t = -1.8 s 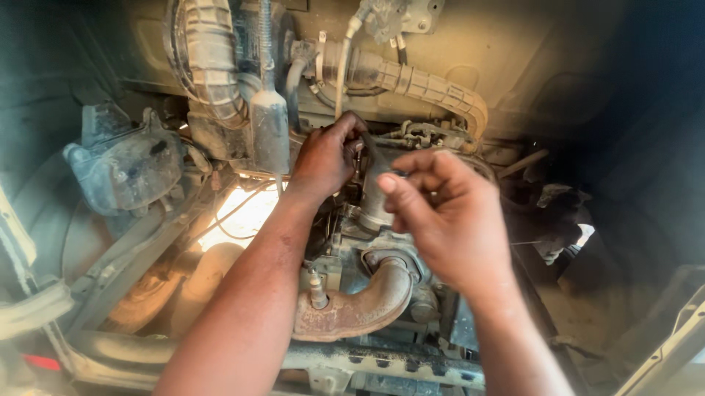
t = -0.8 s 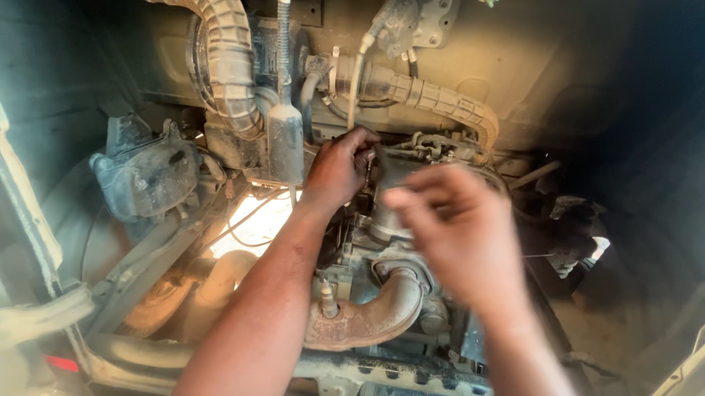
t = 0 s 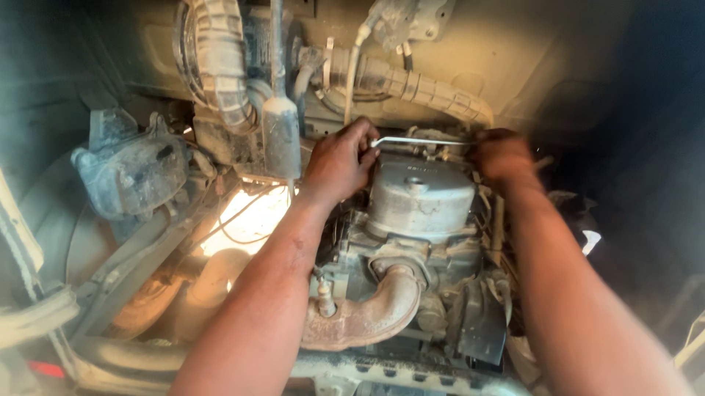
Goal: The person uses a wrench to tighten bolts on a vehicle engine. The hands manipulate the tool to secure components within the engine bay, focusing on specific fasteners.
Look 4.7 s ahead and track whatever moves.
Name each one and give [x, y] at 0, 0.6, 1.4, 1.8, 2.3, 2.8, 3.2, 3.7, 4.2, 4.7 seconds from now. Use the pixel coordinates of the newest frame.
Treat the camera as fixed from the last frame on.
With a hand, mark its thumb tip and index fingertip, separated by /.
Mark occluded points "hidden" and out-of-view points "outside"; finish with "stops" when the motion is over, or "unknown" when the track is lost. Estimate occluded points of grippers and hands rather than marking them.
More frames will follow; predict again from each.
silver offset ring wrench: [430, 141] [365, 159] [429, 130] [383, 159] [345, 154] [433, 125] [382, 164] [426, 136] [354, 164] [413, 158]
left hand: [373, 154]/[372, 138] [363, 149]/[369, 135] [375, 148]/[372, 132] [366, 148]/[370, 132] [368, 153]/[370, 133] [370, 142]/[369, 123] [365, 151]/[371, 129] [374, 151]/[375, 136] [361, 137]/[368, 132] [364, 158]/[368, 133]
right hand: [482, 131]/[484, 139] [330, 176]/[339, 164] [496, 114]/[492, 125] [377, 178]/[379, 173] [307, 183]/[324, 182] [490, 120]/[486, 122] [365, 177]/[369, 161] [471, 123]/[479, 126] [326, 198]/[333, 186] [458, 166]/[446, 166]

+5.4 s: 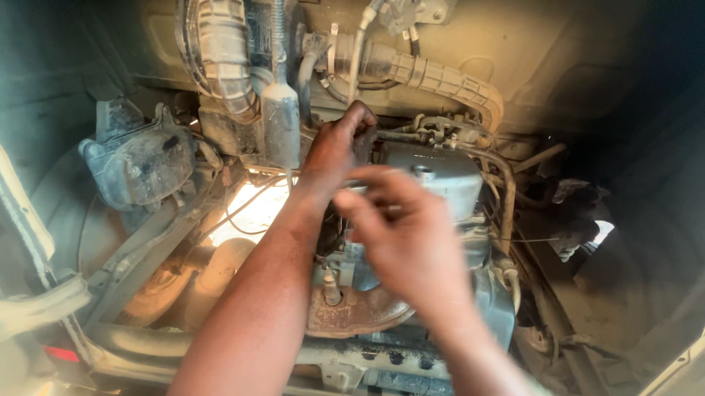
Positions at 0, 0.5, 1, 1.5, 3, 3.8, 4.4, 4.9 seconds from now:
silver offset ring wrench: [359, 157] [330, 151] [320, 152] [443, 131] [507, 201] [497, 201] stops
slim metal socket extension: hidden [369, 156] [368, 156] [378, 147] [371, 139] [372, 139] [372, 142] [379, 140]
left hand: [360, 135]/[371, 121] [366, 141]/[371, 128] [364, 148]/[372, 128] [380, 139]/[375, 123] [376, 133]/[381, 123] [375, 130]/[376, 123] [377, 135]/[378, 129] [387, 130]/[388, 122]
right hand: [341, 196]/[347, 176] [269, 182]/[283, 165] [252, 173]/[268, 156] [515, 117]/[499, 117] [559, 223]/[545, 229] [554, 223]/[540, 228] stops

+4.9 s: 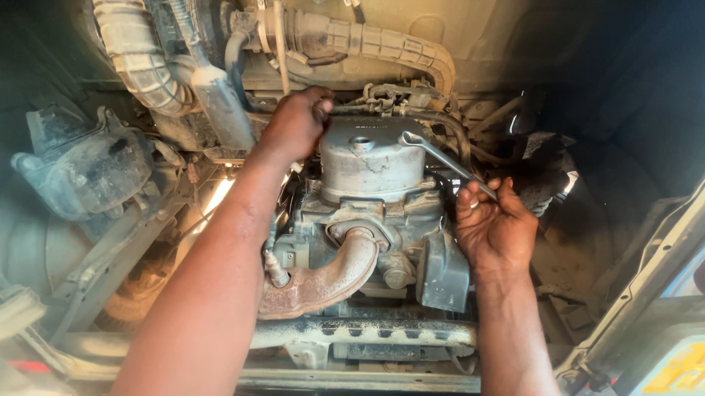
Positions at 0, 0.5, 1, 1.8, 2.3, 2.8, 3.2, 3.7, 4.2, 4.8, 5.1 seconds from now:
silver offset ring wrench: [454, 166] [448, 168] [471, 168] [621, 106] [424, 174] [429, 172] [425, 169] [432, 168] [426, 159] stops
slim metal socket extension: [325, 116] [322, 127] [319, 138] [323, 136] [314, 147] [317, 141] [319, 136] [322, 129] hidden hidden hidden
left hand: [330, 104]/[333, 95] [327, 108]/[319, 106] [321, 112]/[330, 105] [329, 121]/[318, 114] [315, 116]/[325, 104] [327, 119]/[329, 102] [321, 117]/[311, 113] [327, 109]/[317, 113] [323, 107]/[311, 105] [320, 107]/[305, 109] [310, 109]/[304, 109]
right hand: [512, 178]/[498, 186] [512, 183]/[497, 189] [537, 185]/[512, 186] [565, 101]/[548, 103] [414, 175]/[407, 141] [425, 180]/[416, 140] [423, 176]/[414, 136] stops

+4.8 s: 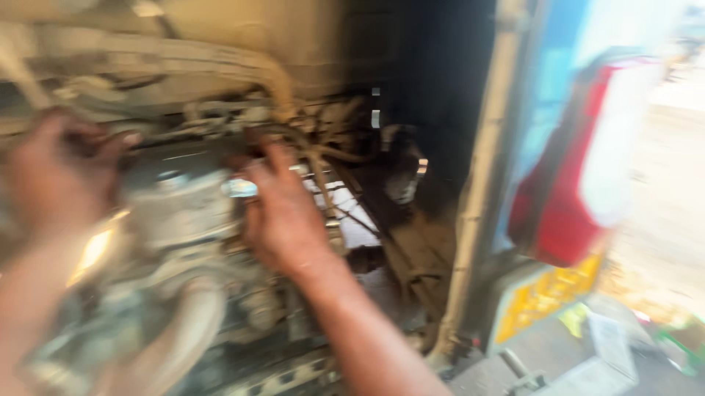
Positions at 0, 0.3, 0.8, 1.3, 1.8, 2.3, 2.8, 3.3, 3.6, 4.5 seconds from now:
silver offset ring wrench: [249, 188] [248, 190] [255, 189] [257, 192] [259, 190] [265, 190] [289, 174] [302, 171] [299, 169] [313, 161]
slim metal socket extension: hidden hidden hidden hidden hidden [123, 161] [120, 159] [105, 148] [178, 133] [268, 171]
left hand: [128, 141]/[104, 146] [115, 145]/[106, 146] [127, 141]/[107, 142] [136, 147]/[118, 148] [132, 146]/[111, 146] [127, 147]/[108, 141] [122, 141]/[111, 136] [116, 142]/[101, 131] [177, 93]/[160, 74] [278, 143]/[259, 139]
right hand: [258, 198]/[227, 160] [257, 200]/[231, 161] [266, 199]/[232, 161] [265, 198]/[233, 163] [270, 200]/[235, 162] [263, 193]/[241, 163] [283, 183]/[284, 159] [299, 180]/[307, 162] [294, 172]/[301, 155] [269, 187]/[274, 166]

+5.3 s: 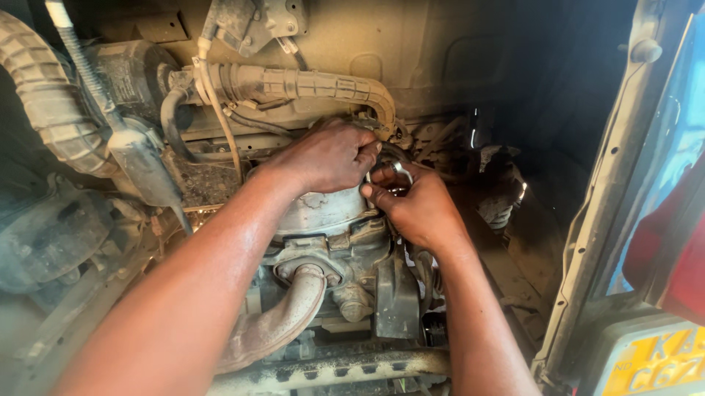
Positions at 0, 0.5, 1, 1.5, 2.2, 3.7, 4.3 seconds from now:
silver offset ring wrench: [407, 175] [458, 191] [464, 135] [407, 156] [451, 143] [310, 179] [314, 188]
left hand: [378, 150]/[370, 162] [379, 157]/[381, 144] [383, 163]/[373, 127] [380, 161]/[370, 143] [376, 160]/[361, 149] [373, 151]/[363, 140] [375, 152]/[364, 143]
right hand: [372, 195]/[381, 180] [467, 129]/[457, 153] [477, 113]/[483, 113] [371, 145]/[394, 136] [466, 126]/[461, 117] [288, 194]/[279, 161] [299, 199]/[290, 177]

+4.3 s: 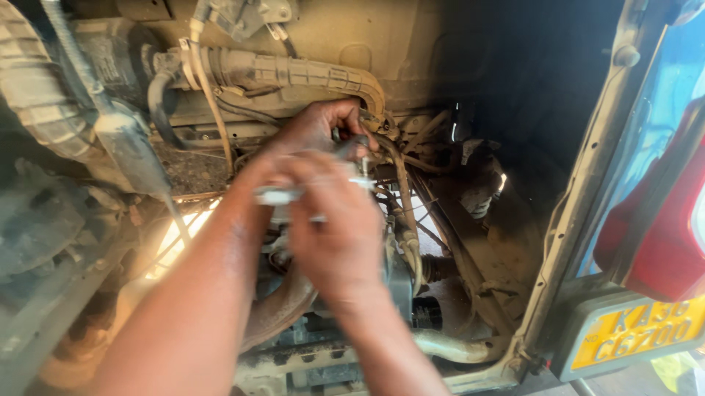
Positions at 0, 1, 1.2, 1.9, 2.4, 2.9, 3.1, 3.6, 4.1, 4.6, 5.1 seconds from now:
silver offset ring wrench: [314, 176] [429, 116] [453, 145] [403, 128] [467, 124] [420, 149] [396, 159] [385, 126] [454, 135] [460, 123] [454, 104]
left hand: [367, 145]/[357, 136] [360, 163]/[369, 126] [352, 168]/[365, 133] [371, 157]/[369, 134] [371, 157]/[363, 111] [365, 155]/[366, 104] [369, 153]/[367, 110] [374, 164]/[367, 124] [371, 164]/[357, 99] [376, 158]/[368, 135] [360, 158]/[359, 129]
right hand: [298, 187]/[290, 164] [429, 107]/[424, 106] [410, 131]/[416, 131] [398, 107]/[389, 107] [437, 101]/[442, 105] [377, 127]/[394, 127] [370, 129]/[387, 127] [390, 106]/[390, 103] [418, 117]/[417, 117] [449, 115]/[428, 118] [434, 101]/[416, 109]

